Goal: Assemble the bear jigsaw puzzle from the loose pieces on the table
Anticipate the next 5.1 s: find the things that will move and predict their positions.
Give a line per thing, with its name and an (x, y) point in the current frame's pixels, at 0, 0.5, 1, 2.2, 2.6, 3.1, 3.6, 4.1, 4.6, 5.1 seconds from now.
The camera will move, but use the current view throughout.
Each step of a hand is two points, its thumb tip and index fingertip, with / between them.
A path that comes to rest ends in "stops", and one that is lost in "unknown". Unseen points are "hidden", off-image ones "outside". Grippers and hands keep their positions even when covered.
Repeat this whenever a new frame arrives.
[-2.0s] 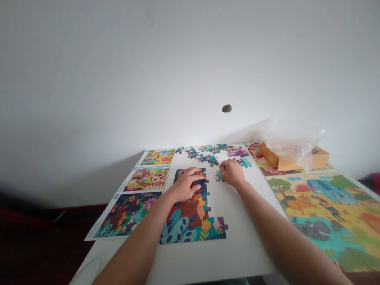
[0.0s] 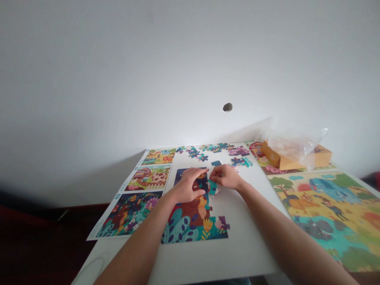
teal patterned puzzle piece: (213, 187) (214, 202) (213, 200) (213, 204) (213, 204) (211, 174) (212, 178) (218, 179) (214, 173) (209, 171)
left hand: (203, 191)/(209, 171) (200, 190)/(208, 177) (199, 187)/(208, 176) (208, 208)/(212, 172) (204, 200)/(211, 172) (206, 187)/(209, 167) (206, 181)/(208, 167) (207, 189)/(210, 177) (206, 184)/(209, 167) (205, 179)/(208, 164)
right hand: (213, 179)/(211, 181) (213, 193)/(211, 193) (211, 192)/(210, 192) (211, 196)/(211, 196) (212, 196)/(211, 196) (212, 167)/(211, 167) (208, 172)/(206, 173) (216, 188)/(215, 174) (216, 178)/(209, 167) (208, 172)/(210, 160)

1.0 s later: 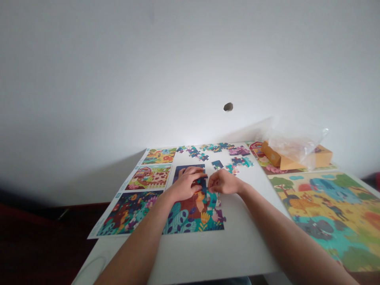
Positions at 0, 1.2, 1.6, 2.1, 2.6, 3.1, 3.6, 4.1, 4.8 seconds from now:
teal patterned puzzle piece: (213, 199) (213, 203) (213, 203) (210, 173) (212, 178) (218, 179) (214, 173) (209, 170) (206, 169)
left hand: (199, 187)/(208, 176) (208, 207)/(212, 171) (204, 199)/(211, 171) (206, 186)/(209, 166) (206, 180)/(208, 166) (207, 188)/(210, 177) (206, 184)/(209, 166) (205, 178)/(208, 164) (202, 174)/(204, 160)
right hand: (211, 192)/(210, 191) (211, 196)/(211, 195) (212, 195)/(211, 195) (212, 166)/(211, 166) (208, 172)/(206, 172) (216, 188)/(215, 173) (216, 177)/(209, 166) (208, 171)/(210, 159) (211, 166)/(210, 165)

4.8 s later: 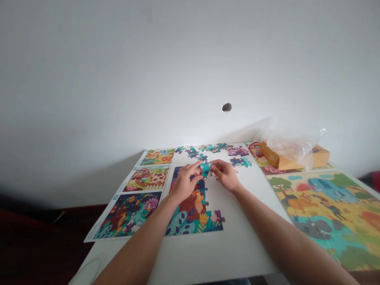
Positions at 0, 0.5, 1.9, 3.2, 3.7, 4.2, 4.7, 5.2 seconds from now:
teal patterned puzzle piece: (205, 169) (205, 170) (210, 166) (210, 167) (206, 172) (207, 172) (207, 173) (207, 190)
left hand: (201, 175)/(203, 161) (202, 176)/(202, 163) (206, 198)/(205, 170) (201, 187)/(201, 162) (203, 178)/(204, 164) (204, 179)/(205, 166) (203, 181)/(205, 168) (198, 182)/(203, 177)
right hand: (210, 166)/(209, 166) (210, 167)/(209, 167) (214, 164)/(214, 166) (215, 165)/(215, 166) (211, 168)/(211, 170) (214, 164)/(216, 173) (214, 166)/(216, 173) (211, 180)/(214, 184)

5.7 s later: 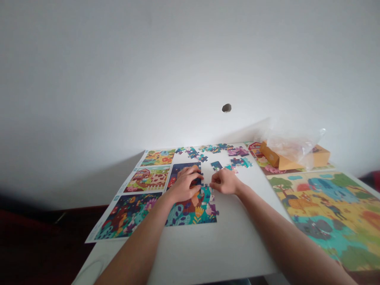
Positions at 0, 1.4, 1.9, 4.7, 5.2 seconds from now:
left hand: (199, 185)/(204, 180) (202, 191)/(205, 176) (204, 197)/(206, 177) (199, 187)/(199, 171) (199, 187)/(200, 171)

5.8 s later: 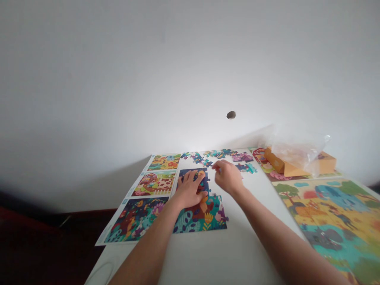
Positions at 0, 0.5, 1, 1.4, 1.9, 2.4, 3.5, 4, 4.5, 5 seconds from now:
light blue puzzle piece: (226, 181) (226, 180) (220, 178) (221, 175) (221, 176) (214, 175) stops
left hand: (205, 192)/(205, 176) (206, 192)/(205, 176) (206, 192)/(210, 174) (210, 194)/(213, 185) (210, 192)/(212, 183) (207, 186)/(209, 168) (205, 183)/(208, 170) stops
right hand: (217, 175)/(210, 172) (223, 185)/(227, 175) (223, 175)/(221, 171) (223, 173)/(220, 169) (219, 181)/(219, 168) (215, 175)/(214, 169) stops

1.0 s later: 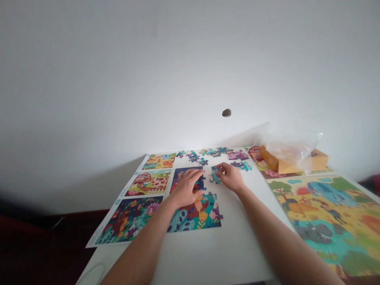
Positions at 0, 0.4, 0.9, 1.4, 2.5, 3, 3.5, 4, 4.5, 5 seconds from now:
light blue puzzle piece: (216, 177) (216, 174) (216, 174) (208, 174) (206, 173) (206, 173) (206, 173) (206, 173) (206, 173) (211, 171)
left hand: (201, 190)/(205, 172) (204, 192)/(208, 184) (204, 191)/(207, 181) (202, 184)/(204, 167) (200, 181)/(203, 169) (200, 181)/(203, 169) (200, 182)/(203, 169) (200, 181)/(203, 169) (200, 182)/(203, 169) (203, 185)/(205, 170)
right hand: (218, 173)/(216, 169) (218, 171)/(216, 168) (214, 179)/(215, 167) (210, 173)/(209, 167) (210, 174)/(208, 169) (210, 173)/(208, 169) (210, 173)/(208, 170) (210, 174)/(208, 169) (210, 174)/(208, 170) (217, 171)/(214, 167)

